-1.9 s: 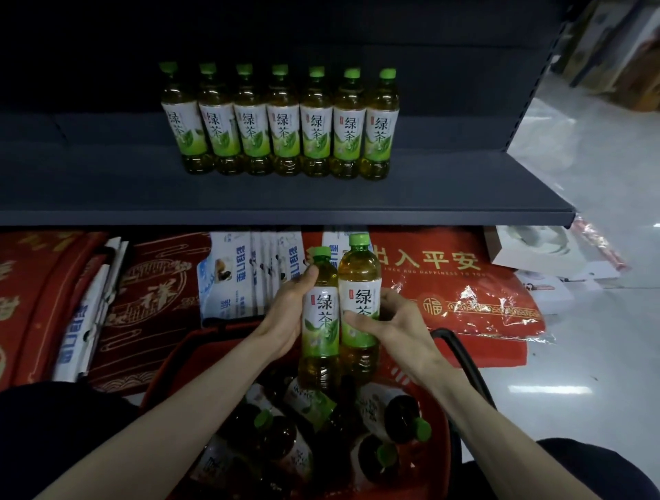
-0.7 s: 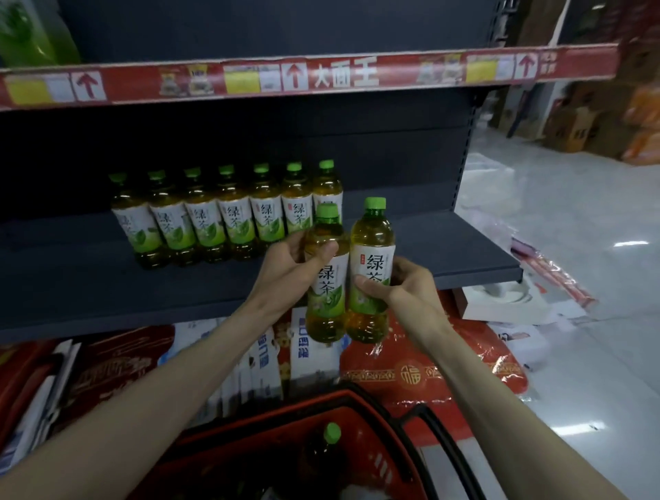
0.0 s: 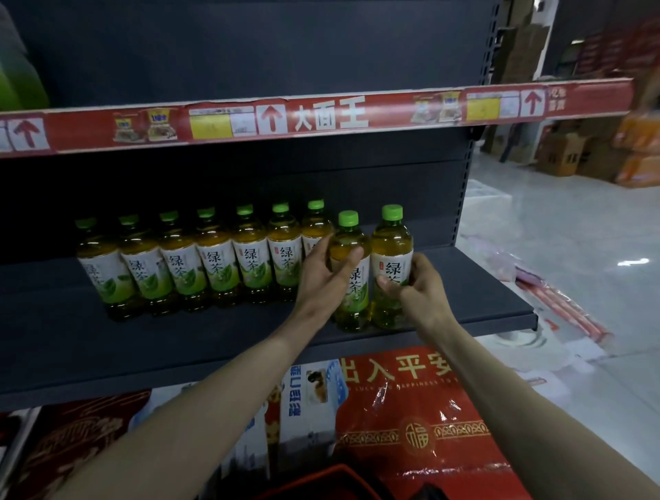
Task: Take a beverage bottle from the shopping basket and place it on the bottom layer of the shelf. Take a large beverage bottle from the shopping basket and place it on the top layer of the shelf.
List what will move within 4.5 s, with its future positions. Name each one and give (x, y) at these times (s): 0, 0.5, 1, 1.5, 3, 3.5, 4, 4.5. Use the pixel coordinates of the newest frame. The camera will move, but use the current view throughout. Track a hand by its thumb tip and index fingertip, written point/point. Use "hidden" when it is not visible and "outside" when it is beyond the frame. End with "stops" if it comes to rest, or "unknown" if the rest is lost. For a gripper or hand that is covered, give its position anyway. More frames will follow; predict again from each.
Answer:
small green tea bottle: (351, 272) (354, 268) (356, 258) (354, 251) (349, 253) stops
small green tea bottle: (392, 268) (393, 267) (393, 257) (387, 247) (379, 259) stops
left hand: (360, 248)/(353, 236) (369, 292)/(352, 263) (361, 299)/(345, 291) (355, 286)/(343, 282) (362, 327)/(356, 306) outside outside outside
right hand: (378, 278)/(392, 257) (376, 293)/(400, 261) (388, 296)/(406, 277) (383, 283)/(399, 268) (381, 339)/(389, 321) outside outside outside

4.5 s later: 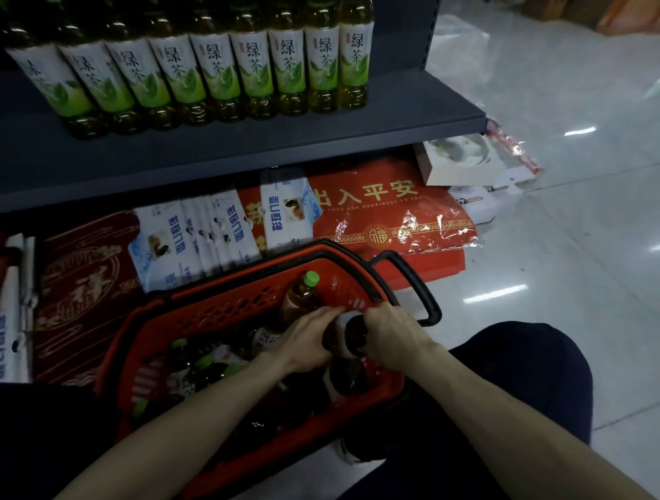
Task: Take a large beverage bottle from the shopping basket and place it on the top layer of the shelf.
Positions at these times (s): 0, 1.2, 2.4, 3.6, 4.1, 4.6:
large green tea bottle: (348, 335) (310, 267) outside outside outside outside
left hand: (344, 342)/(343, 306) (296, 271)/(286, 243) unknown
right hand: (373, 334)/(372, 328) (304, 260)/(305, 237) unknown

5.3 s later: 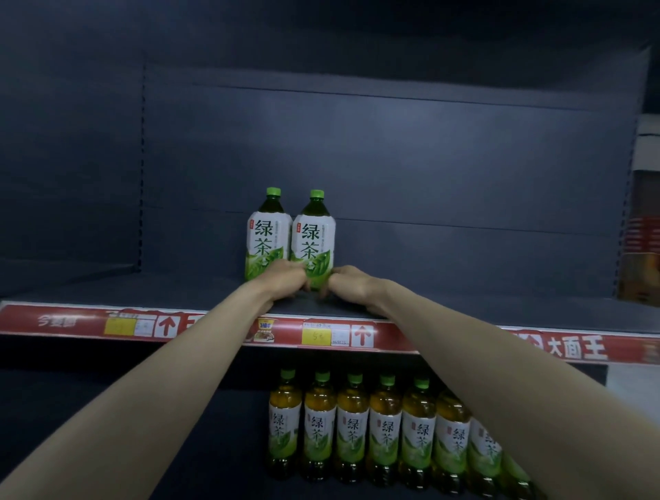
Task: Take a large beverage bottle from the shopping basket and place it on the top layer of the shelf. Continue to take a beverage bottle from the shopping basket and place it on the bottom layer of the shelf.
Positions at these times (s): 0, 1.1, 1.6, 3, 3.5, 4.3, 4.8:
large green tea bottle: (312, 242) hidden hidden hidden hidden (301, 251) (301, 251)
left hand: (305, 284)/(317, 271) outside outside outside outside outside (604, 484)/(554, 427)
right hand: (323, 297)/(318, 289) outside outside outside outside outside outside/(633, 476)

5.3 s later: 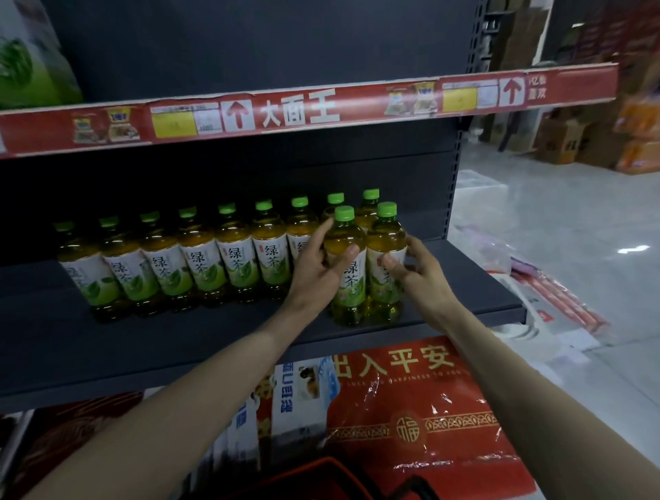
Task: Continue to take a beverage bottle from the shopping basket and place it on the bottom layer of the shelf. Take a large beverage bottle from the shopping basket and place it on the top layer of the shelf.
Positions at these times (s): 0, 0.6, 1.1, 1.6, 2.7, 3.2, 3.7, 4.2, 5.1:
small green tea bottle: (386, 263) (384, 258) (380, 254) (369, 266) stops
left hand: (358, 253)/(334, 221) (359, 297)/(338, 279) (354, 291)/(334, 276) (346, 302)/(326, 280) outside outside outside outside outside
right hand: (384, 255)/(390, 235) (380, 294)/(395, 271) (378, 292)/(391, 268) (378, 293)/(390, 277) outside outside outside outside outside

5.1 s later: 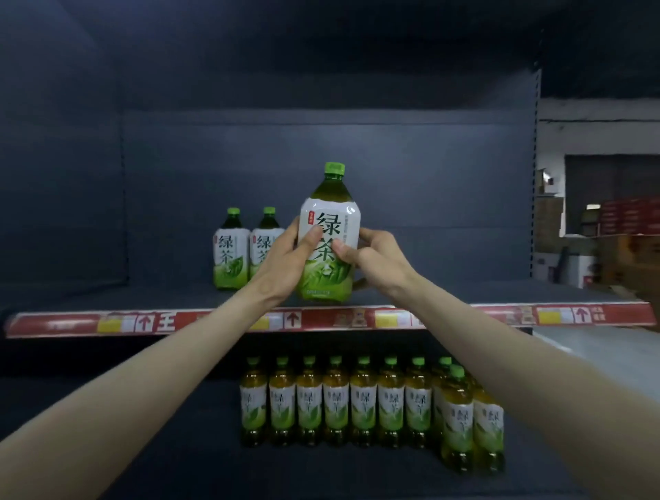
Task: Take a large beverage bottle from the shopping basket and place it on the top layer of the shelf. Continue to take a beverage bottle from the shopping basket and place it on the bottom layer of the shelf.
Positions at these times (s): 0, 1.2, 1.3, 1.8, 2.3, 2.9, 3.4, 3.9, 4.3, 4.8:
large green tea bottle: (328, 237) (323, 250) (323, 250) (311, 248) (305, 246) (307, 256) stops
left hand: (321, 228)/(323, 221) (311, 283)/(316, 267) (311, 281)/(318, 268) (303, 291)/(308, 289) (301, 295)/(306, 290) (302, 265)/(309, 250) (342, 377)/(354, 363) outside outside outside
right hand: (335, 245)/(333, 236) (317, 274)/(329, 262) (316, 273)/(323, 263) (299, 268)/(313, 265) (300, 277)/(305, 266) (321, 262)/(318, 264) (362, 371)/(354, 365) outside outside outside

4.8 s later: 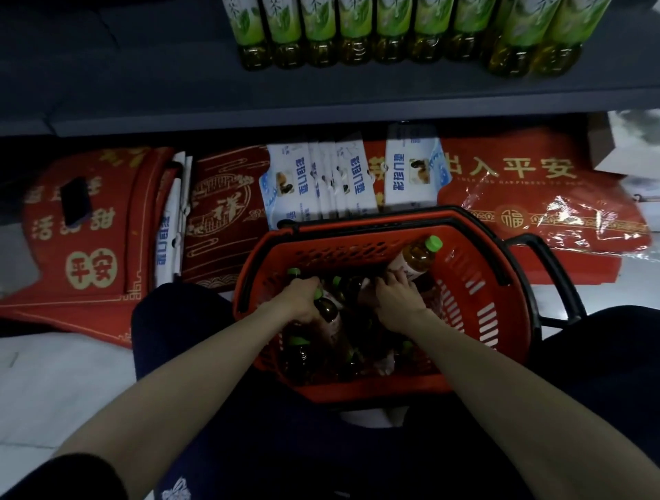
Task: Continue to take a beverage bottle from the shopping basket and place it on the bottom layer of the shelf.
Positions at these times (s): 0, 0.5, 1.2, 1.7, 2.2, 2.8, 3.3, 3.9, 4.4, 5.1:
small green tea bottle: (329, 324) (338, 327) (301, 209) (235, 49) outside (215, 5) (226, 15) (229, 10) stops
small green tea bottle: (368, 293) (374, 301) (361, 209) (303, 34) outside (258, 4) (265, 7) stops
left hand: (327, 326)/(317, 295) (347, 333)/(330, 297) (320, 186)/(288, 185) (260, 34)/(238, 27) outside (235, 26)/outside (254, 82)/(228, 53) (252, 74)/(230, 43) (242, 73)/(233, 45) (312, 253)/(307, 253)
right hand: (380, 308)/(381, 284) (390, 321)/(394, 275) (342, 228)/(363, 184) (282, 67)/(322, 23) (242, 31)/outside (261, 68)/(278, 13) (268, 73)/(292, 44) (267, 68)/(292, 44) (289, 74)/(303, 53) (341, 247)/(340, 231)

